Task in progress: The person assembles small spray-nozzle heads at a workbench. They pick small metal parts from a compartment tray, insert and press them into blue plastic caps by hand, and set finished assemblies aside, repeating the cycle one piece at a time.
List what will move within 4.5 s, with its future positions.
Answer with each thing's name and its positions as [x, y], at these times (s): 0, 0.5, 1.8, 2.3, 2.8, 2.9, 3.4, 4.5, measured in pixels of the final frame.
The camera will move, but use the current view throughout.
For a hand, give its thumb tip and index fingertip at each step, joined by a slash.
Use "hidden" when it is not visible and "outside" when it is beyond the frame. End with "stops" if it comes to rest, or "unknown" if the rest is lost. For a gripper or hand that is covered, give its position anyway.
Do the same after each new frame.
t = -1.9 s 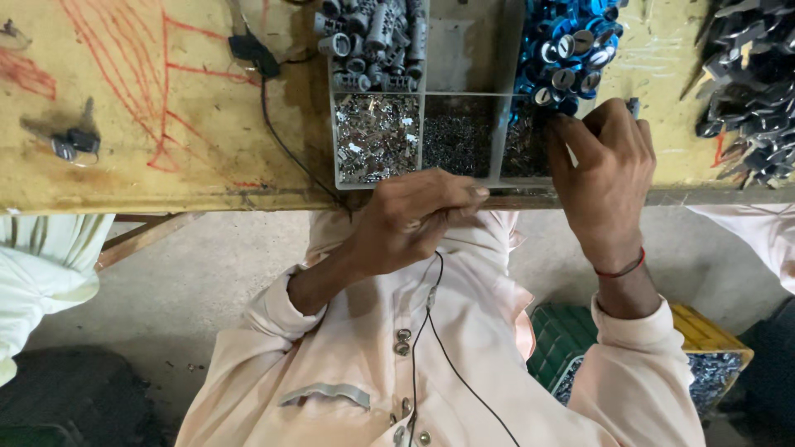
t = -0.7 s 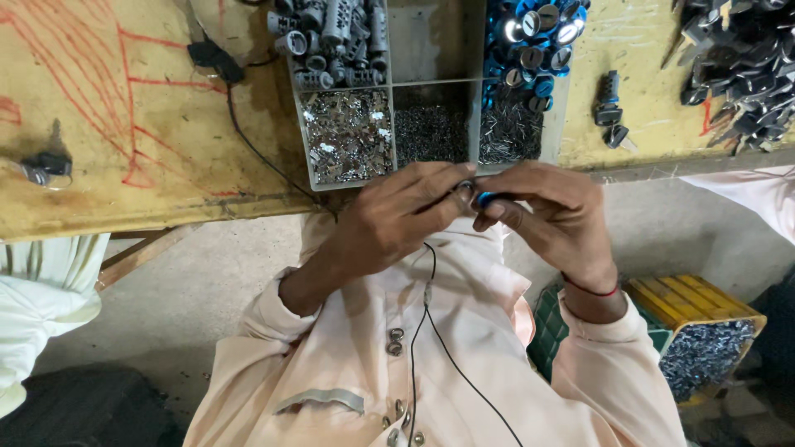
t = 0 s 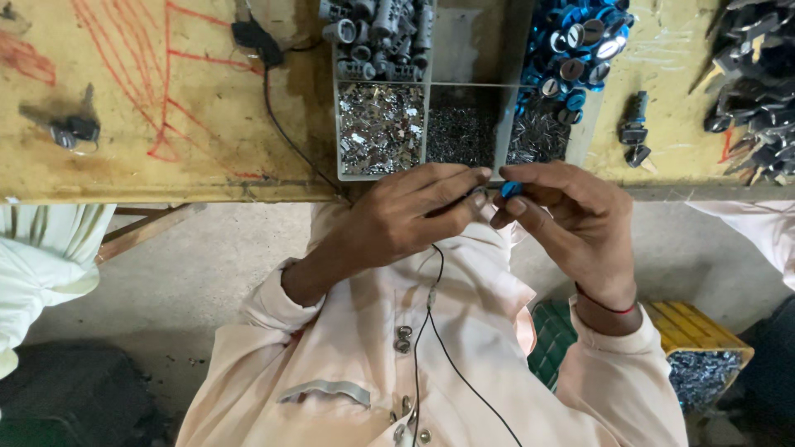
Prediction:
black keys with lock cylinder: [635, 132] [635, 132] [670, 152] [555, 186] [488, 189] [481, 203] hidden hidden
blue cap: [509, 190] [493, 205] [498, 199] [500, 211] [496, 211] [496, 220] hidden hidden
grey lock cylinder: [479, 194] [478, 197] [486, 200] [490, 210] hidden hidden hidden hidden
left hand: [468, 217]/[466, 207] [465, 224]/[460, 216] [485, 209]/[501, 183] [488, 220]/[496, 186] [489, 222]/[491, 194] [489, 231]/[491, 207] [403, 148]/[396, 140] [438, 173]/[446, 154]
right hand: [516, 208]/[512, 176] [506, 208]/[494, 189] [672, 163]/[690, 155] [544, 200]/[590, 200] [483, 232]/[520, 184] [467, 241]/[509, 170] [470, 158]/[481, 148] [494, 133]/[498, 125]

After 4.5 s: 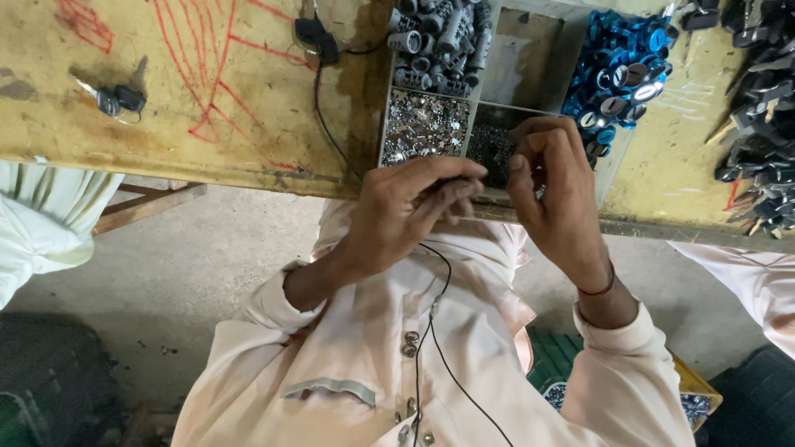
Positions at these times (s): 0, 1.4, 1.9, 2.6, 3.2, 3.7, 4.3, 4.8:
grey lock cylinder: hidden hidden hidden hidden hidden [477, 48] [495, 203] [496, 205]
small metal shutter piece: hidden [506, 191] [499, 189] [506, 198] [492, 201] [482, 215] [471, 207] [485, 204]
left hand: [462, 187]/[473, 170] [498, 202]/[501, 186] [492, 191]/[495, 181] [488, 199]/[499, 192] [485, 216]/[489, 204] [470, 216]/[474, 213] [462, 201]/[470, 202] [476, 209]/[469, 207]
right hand: [517, 156]/[523, 149] [520, 184]/[536, 154] [570, 175]/[579, 171] [511, 205]/[524, 198] [496, 214]/[504, 210] [477, 72]/[499, 23] [489, 209]/[500, 177] [504, 202]/[502, 182]

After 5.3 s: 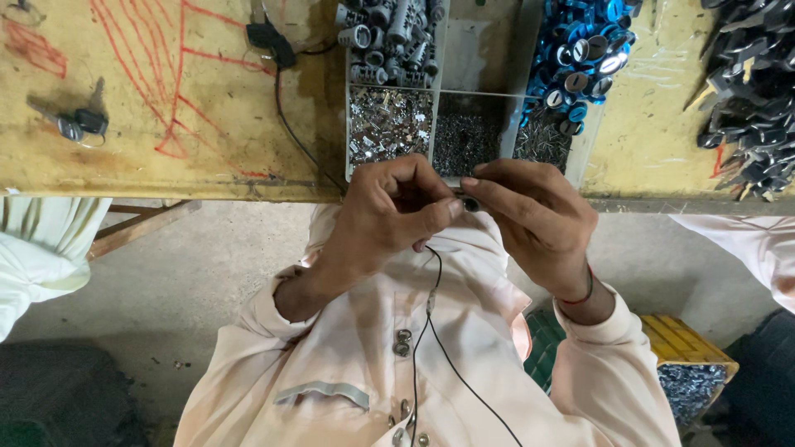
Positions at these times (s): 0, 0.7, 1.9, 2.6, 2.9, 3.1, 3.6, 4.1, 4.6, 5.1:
grey lock cylinder: [471, 202] [457, 202] [484, 215] [470, 195] [462, 187] [467, 189] [475, 193] [478, 195] [480, 200] [511, 223]
blue cap: hidden hidden [494, 215] [485, 199] [477, 192] [482, 196] [489, 197] [493, 201] [496, 204] [522, 223]
pair of black keys: hidden hidden hidden hidden [733, 65] [691, 99] [672, 123] [690, 118] [730, 166] [589, 228]
left hand: [455, 206]/[441, 206] [454, 213]/[452, 191] [474, 231]/[473, 225] [482, 208]/[494, 185] [464, 197]/[480, 175] [466, 199]/[484, 177] [483, 212]/[493, 181] [487, 215]/[497, 183] [490, 218]/[501, 192] [509, 235]/[531, 206]
right hand: [478, 197]/[475, 182] [483, 205]/[493, 183] [508, 225]/[507, 213] [687, 92]/[697, 74] [706, 96]/[732, 72] [669, 107]/[701, 98] [658, 127]/[667, 113] [712, 125]/[710, 123] [780, 166]/[763, 148] [595, 211]/[597, 202]

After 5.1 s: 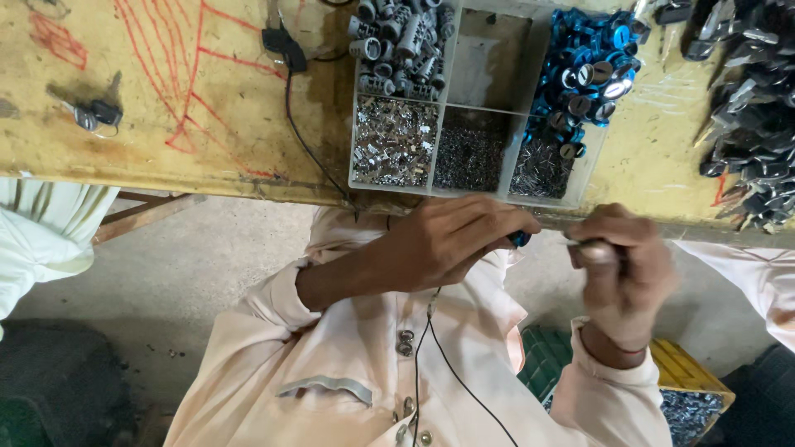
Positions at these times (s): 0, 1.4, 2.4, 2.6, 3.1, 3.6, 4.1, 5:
grey lock cylinder: [509, 237] [639, 115] stops
blue cap: [520, 238] [635, 130] stops
pair of black keys: [586, 248] [622, 158] stops
small metal shutter piece: hidden hidden [476, 183] [478, 194] [480, 206] [478, 221] [480, 200] [486, 196]
left hand: [507, 249]/[530, 222] [418, 166]/[405, 164] [461, 183]/[460, 171] [467, 188]/[469, 176] [467, 207]/[470, 192] [466, 219]/[470, 209] [472, 203]/[473, 193] [473, 196]/[481, 189]
right hand: [593, 232]/[596, 223] [465, 176]/[475, 165] [489, 196]/[495, 186] [490, 196]/[491, 187] [488, 211]/[495, 199] [484, 221]/[486, 184] [549, 173]/[562, 168] [493, 204]/[504, 195]

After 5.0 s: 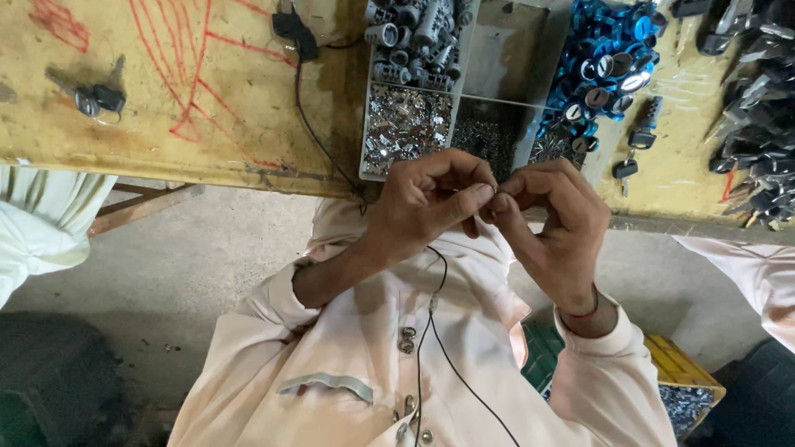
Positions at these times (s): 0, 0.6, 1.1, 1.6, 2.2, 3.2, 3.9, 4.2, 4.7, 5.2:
grey lock cylinder: hidden hidden hidden outside [492, 190] hidden [482, 204] [477, 206] [488, 208] [499, 209]
blue cap: hidden hidden hidden hidden hidden hidden hidden [576, 142] [579, 148] [513, 206]
small metal shutter piece: [494, 190] [493, 198] [478, 214] [480, 195] [480, 208] hidden hidden hidden hidden hidden
left hand: [481, 190]/[490, 183] [480, 204]/[486, 193] [463, 213]/[470, 206] [470, 199]/[475, 190] [468, 210]/[468, 203] [482, 215]/[489, 191] [476, 209]/[478, 204] [475, 209]/[478, 202] [486, 213]/[489, 204] [482, 228]/[493, 215]
right hand: [501, 198]/[512, 190] [496, 200]/[512, 195] [488, 203]/[496, 174] [518, 20]/outside [500, 198]/[496, 173] [575, 167]/[582, 164] [572, 156]/[589, 143] [575, 157]/[588, 148] [579, 162]/[594, 149] [523, 220]/[524, 194]

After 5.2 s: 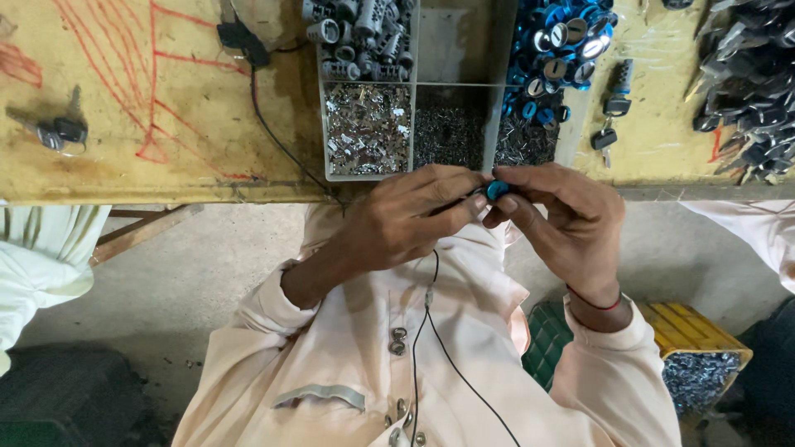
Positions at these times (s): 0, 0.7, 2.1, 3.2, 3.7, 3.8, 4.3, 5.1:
grey lock cylinder: [624, 73] [624, 73] [466, 163] hidden hidden hidden hidden hidden
blue cap: [620, 91] [620, 91] [480, 175] hidden hidden hidden hidden hidden
pair of black keys: [610, 123] [610, 123] [499, 202] hidden hidden hidden hidden hidden
blue cap: [496, 190] hidden [484, 213] hidden hidden hidden hidden hidden
small metal shutter piece: hidden hidden hidden hidden hidden [427, 159] [458, 161] [468, 160]
left hand: [466, 216]/[473, 202] [477, 215]/[490, 187] [482, 223]/[475, 201] [394, 161]/[384, 157] [417, 169]/[405, 156] [425, 168]/[416, 141] [445, 166]/[449, 146] [457, 169]/[456, 151]
right hand: [508, 204]/[505, 177] [498, 208]/[511, 178] [474, 246]/[480, 177] [454, 149]/[465, 138] [448, 153]/[459, 141] [454, 154]/[461, 141] [486, 151]/[485, 145] [480, 159]/[479, 152]

